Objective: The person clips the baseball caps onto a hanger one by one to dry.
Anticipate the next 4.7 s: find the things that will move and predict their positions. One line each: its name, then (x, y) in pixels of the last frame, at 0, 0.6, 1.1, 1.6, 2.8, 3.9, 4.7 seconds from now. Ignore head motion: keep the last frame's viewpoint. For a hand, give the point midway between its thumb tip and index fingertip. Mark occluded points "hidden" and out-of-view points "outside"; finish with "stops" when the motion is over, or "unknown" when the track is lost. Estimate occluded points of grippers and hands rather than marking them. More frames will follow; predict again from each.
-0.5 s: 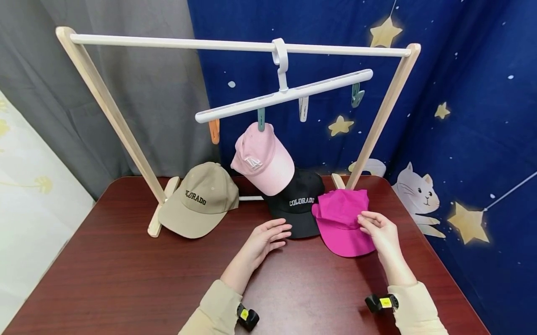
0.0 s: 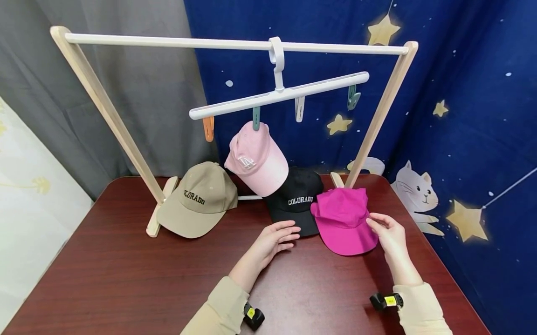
left hand: (289, 227) (299, 228) (307, 232) (313, 234) stops
right hand: (366, 217) (372, 219) (371, 225) (372, 227) (372, 231) (371, 230) (373, 225)

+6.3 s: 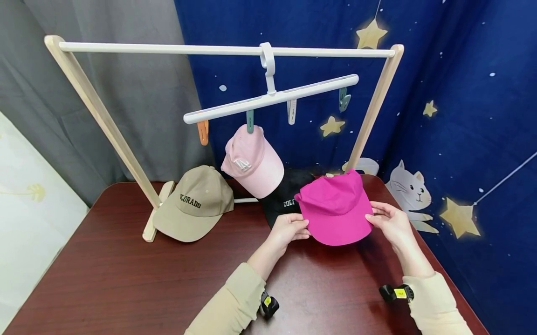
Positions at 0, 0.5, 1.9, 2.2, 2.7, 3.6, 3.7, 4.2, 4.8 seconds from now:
magenta baseball cap: (335, 207) (334, 200) (328, 176) (327, 173) (324, 167) (323, 160) (323, 158) (322, 157) (319, 153)
left hand: (306, 222) (305, 216) (299, 196) (298, 193) (296, 188) (295, 181) (295, 180) (295, 178) (293, 174)
right hand: (365, 208) (365, 200) (360, 172) (358, 168) (356, 162) (354, 152) (354, 151) (353, 148) (349, 145)

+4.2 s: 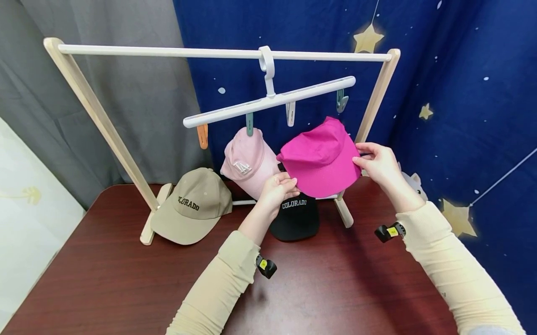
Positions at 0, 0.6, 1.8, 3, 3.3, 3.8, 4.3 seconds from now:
right hand: (351, 151) (347, 147) (347, 107) (342, 96) (342, 97) (338, 102) (340, 109)

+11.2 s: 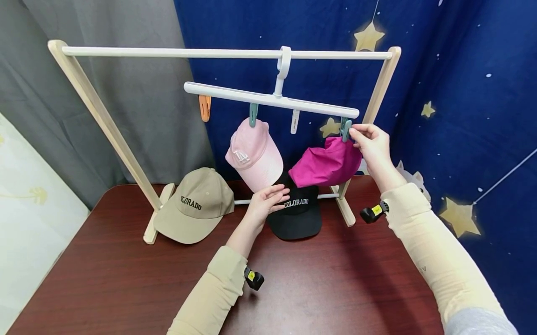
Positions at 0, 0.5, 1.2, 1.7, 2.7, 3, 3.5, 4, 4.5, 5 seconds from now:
left hand: (279, 190) (275, 195) (268, 200) (263, 203) (258, 211) (259, 213) (259, 216) stops
right hand: (346, 128) (349, 135) (358, 148) (363, 162) (353, 189) (342, 198) (330, 208) (324, 212) (317, 214) (315, 215)

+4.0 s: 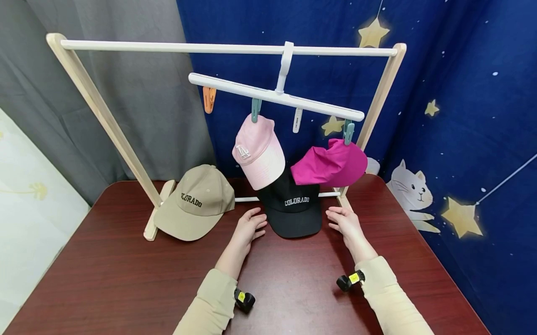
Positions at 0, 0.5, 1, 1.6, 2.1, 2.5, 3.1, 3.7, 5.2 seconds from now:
black Colorado baseball cap: (291, 202) (291, 202) (291, 202) (290, 203) (290, 205) (289, 203) (286, 205) (281, 214) (279, 228)
left hand: (258, 213) (259, 215) (260, 216) (258, 218) (258, 220) (258, 219) (257, 221) (252, 228) (248, 241)
right hand: (325, 211) (318, 213) (316, 214) (317, 216) (316, 219) (314, 221) (311, 224) (306, 230) (307, 240)

